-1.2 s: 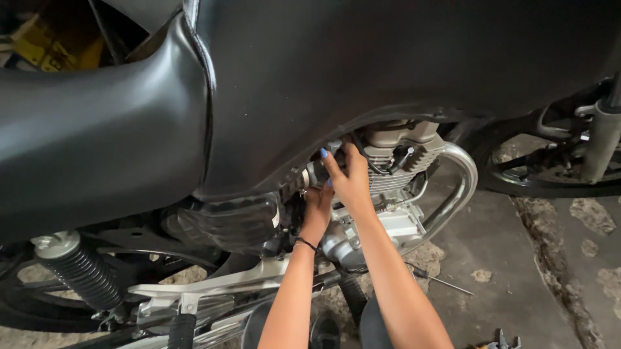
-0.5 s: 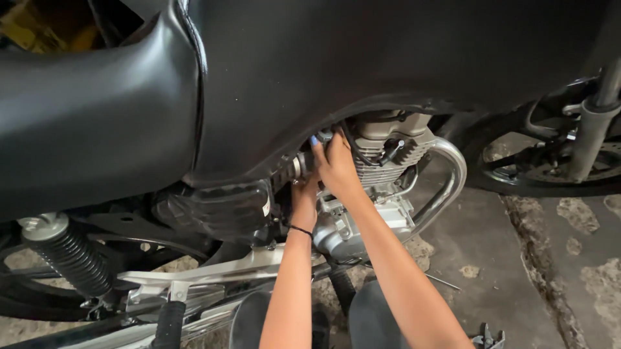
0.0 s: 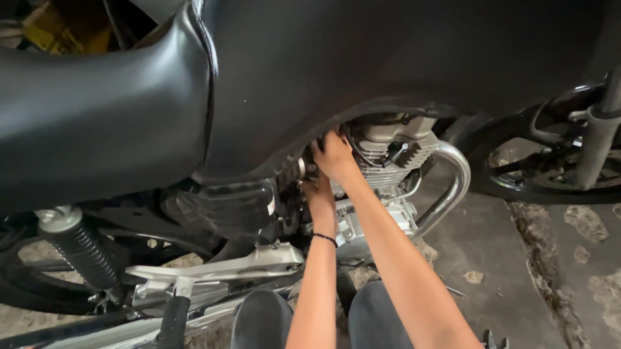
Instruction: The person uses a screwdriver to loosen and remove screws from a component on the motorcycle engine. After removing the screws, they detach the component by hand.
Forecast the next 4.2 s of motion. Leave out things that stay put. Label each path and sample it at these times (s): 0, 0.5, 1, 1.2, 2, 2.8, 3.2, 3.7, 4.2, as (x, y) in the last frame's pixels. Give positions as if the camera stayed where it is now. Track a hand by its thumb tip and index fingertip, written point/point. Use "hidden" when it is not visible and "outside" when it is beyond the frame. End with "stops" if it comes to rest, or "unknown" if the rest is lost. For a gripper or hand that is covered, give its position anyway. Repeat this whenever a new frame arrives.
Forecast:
left hand: (319, 175)/(322, 178) (332, 183)/(309, 170) (300, 197)/(309, 178) (286, 193)/(304, 175) (295, 211)/(313, 169) (289, 201)/(313, 168) (297, 199)/(313, 167) (293, 191)/(309, 169) (286, 205)/(300, 195)
right hand: (313, 137)/(323, 138) (321, 152)/(329, 133) (292, 198)/(295, 189) (291, 199)/(299, 190) (291, 205)/(300, 185) (295, 202)/(302, 179) (306, 187)/(344, 167) (304, 174)/(326, 168) (320, 186)/(332, 184)

